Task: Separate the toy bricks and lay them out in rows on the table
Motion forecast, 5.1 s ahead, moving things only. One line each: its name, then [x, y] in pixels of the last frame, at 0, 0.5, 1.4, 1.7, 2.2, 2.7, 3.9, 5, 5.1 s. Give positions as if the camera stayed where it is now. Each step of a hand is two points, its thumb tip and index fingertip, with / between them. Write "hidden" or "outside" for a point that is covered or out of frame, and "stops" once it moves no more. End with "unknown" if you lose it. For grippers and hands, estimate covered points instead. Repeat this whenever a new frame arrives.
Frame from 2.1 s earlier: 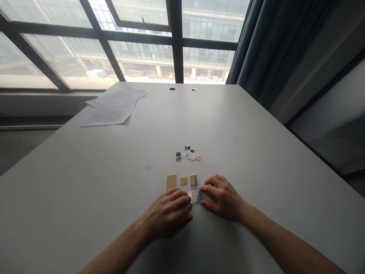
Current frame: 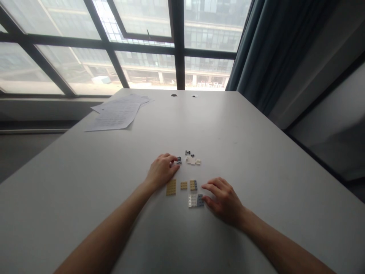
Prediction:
narrow gray plate: [179, 163] [201, 177] [208, 185] stops
narrow gray plate: [186, 153] [186, 153] [186, 153] [186, 153] [186, 153] [186, 153] [182, 153] [189, 152] [198, 163]
left hand: [178, 164]/[178, 162] [197, 175]/[198, 177] [206, 187]/[206, 187] [205, 186]/[206, 187] [195, 177]/[197, 179] [179, 163]/[180, 160] [184, 155]/[184, 150] [189, 158]/[192, 153] [195, 169]/[198, 163]
right hand: [205, 196]/[202, 188] [207, 190]/[205, 182] [211, 187]/[208, 192] [212, 187]/[208, 192] [211, 188]/[212, 190] [208, 189]/[205, 187] [209, 188]/[206, 182] stops

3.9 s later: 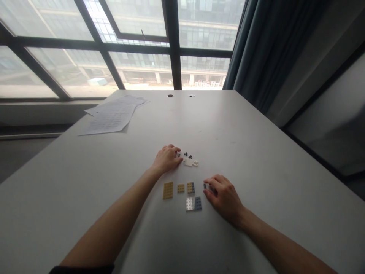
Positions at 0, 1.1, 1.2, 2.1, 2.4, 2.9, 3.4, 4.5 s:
narrow gray plate: [179, 155] [185, 154] [195, 165] [204, 186] stops
black square brick: [175, 161] [175, 161] [175, 161] [175, 161] [175, 161] [175, 161] [186, 162] [206, 189]
left hand: [181, 157]/[181, 152] [186, 160]/[188, 155] [192, 171]/[195, 165] [203, 189]/[205, 185] [203, 190]/[205, 185] [175, 161]/[175, 154] [185, 166]/[186, 164] [208, 192]/[202, 195]

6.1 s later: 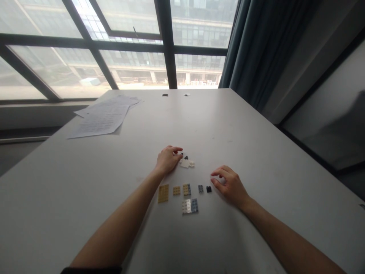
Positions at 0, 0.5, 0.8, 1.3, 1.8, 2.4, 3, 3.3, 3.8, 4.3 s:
small dark gray piece: [182, 155] [170, 150] [156, 158] [157, 166] [202, 201] [206, 200] stops
small dark gray piece: [186, 158] [186, 158] [186, 158] [190, 151] [215, 202] [214, 200] [210, 200] stops
tiny white piece: [182, 161] [182, 161] [182, 161] [182, 161] [182, 161] [182, 161] [182, 161] [182, 161] [180, 161] [186, 186]
left hand: [182, 156]/[183, 151] [173, 149]/[173, 148] [156, 160]/[156, 158] [158, 169]/[158, 166] [200, 204]/[204, 202] [205, 204]/[207, 200] [205, 202]/[207, 200] [191, 181]/[191, 178] [180, 162]/[183, 159] [185, 189]/[190, 186]
right hand: [213, 179]/[212, 178] [193, 158]/[193, 157] [185, 157]/[187, 158] [190, 148]/[185, 155] [214, 200]/[213, 200] [214, 203]/[212, 199] [212, 201]/[208, 198] [213, 201]/[209, 198] [214, 199]/[210, 197] [197, 198]/[195, 186]

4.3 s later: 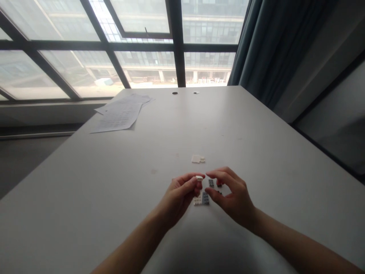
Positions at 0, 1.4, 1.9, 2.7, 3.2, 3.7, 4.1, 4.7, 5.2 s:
tiny white piece: [199, 177] [210, 183] [219, 201] [227, 197] stops
smooth white tile group: [196, 159] [196, 159] [196, 159] [196, 159] [197, 159] [197, 159] [181, 152] [200, 218] [199, 221]
white curved brick: [202, 159] [202, 159] [202, 159] [202, 159] [202, 159] [202, 159] [209, 150] [215, 215] [213, 219]
left hand: [198, 179]/[202, 178] [200, 181]/[201, 186] [184, 175]/[185, 176] [190, 166]/[191, 155] [194, 163]/[199, 156] [197, 160]/[199, 157] [176, 152]/[185, 150] [199, 224]/[201, 215] [199, 230]/[202, 223]
right hand: [209, 188]/[208, 178] [212, 187]/[210, 182] [222, 204]/[217, 200] [224, 185]/[221, 178] [204, 163]/[203, 158] [203, 160]/[202, 159] [212, 150]/[206, 153] [219, 216]/[215, 211] [217, 222]/[213, 217]

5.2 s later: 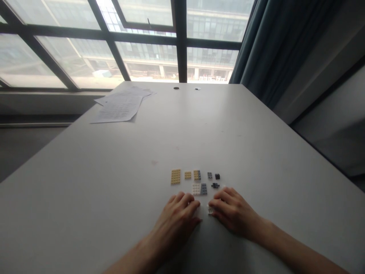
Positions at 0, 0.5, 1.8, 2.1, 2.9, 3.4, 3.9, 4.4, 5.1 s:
large tan studded plate group: [176, 177] [176, 176] [194, 152] [221, 151] stops
small tan studded plate group: [188, 175] [188, 175] [188, 175] [188, 175] [188, 175] [188, 175] [188, 170] [231, 150] hidden
left hand: [196, 219]/[200, 212] [176, 185]/[178, 168] [197, 157]/[199, 147] [222, 152]/[225, 146] [181, 158]/[181, 150] [159, 176]/[161, 171] [159, 177]/[161, 172] [160, 178]/[162, 172] [193, 180]/[196, 168]
right hand: [215, 212]/[211, 208] [224, 202]/[217, 193] [230, 187]/[226, 183] [229, 187]/[225, 183] [229, 186]/[226, 182] [188, 183]/[185, 175] [192, 171]/[190, 170] [231, 151]/[229, 152] [229, 158]/[225, 153]

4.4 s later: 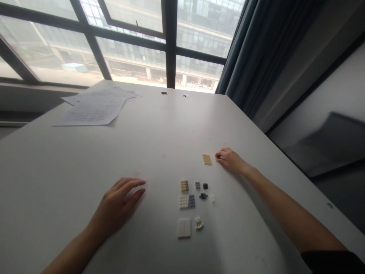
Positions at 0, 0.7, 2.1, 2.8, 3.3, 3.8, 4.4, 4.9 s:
tan and gray plate group: [184, 186] [185, 185] [210, 170] stops
left hand: [143, 192]/[145, 185] [180, 192]/[184, 179] [213, 173]/[214, 168] [162, 177]/[161, 171] [154, 187]/[154, 182] stops
right hand: [219, 159]/[216, 160] [217, 167]/[213, 162] [217, 179]/[212, 175] [222, 162]/[220, 157] [220, 159]/[219, 156] [210, 163]/[205, 153] [209, 164]/[205, 153] [210, 164]/[208, 155]

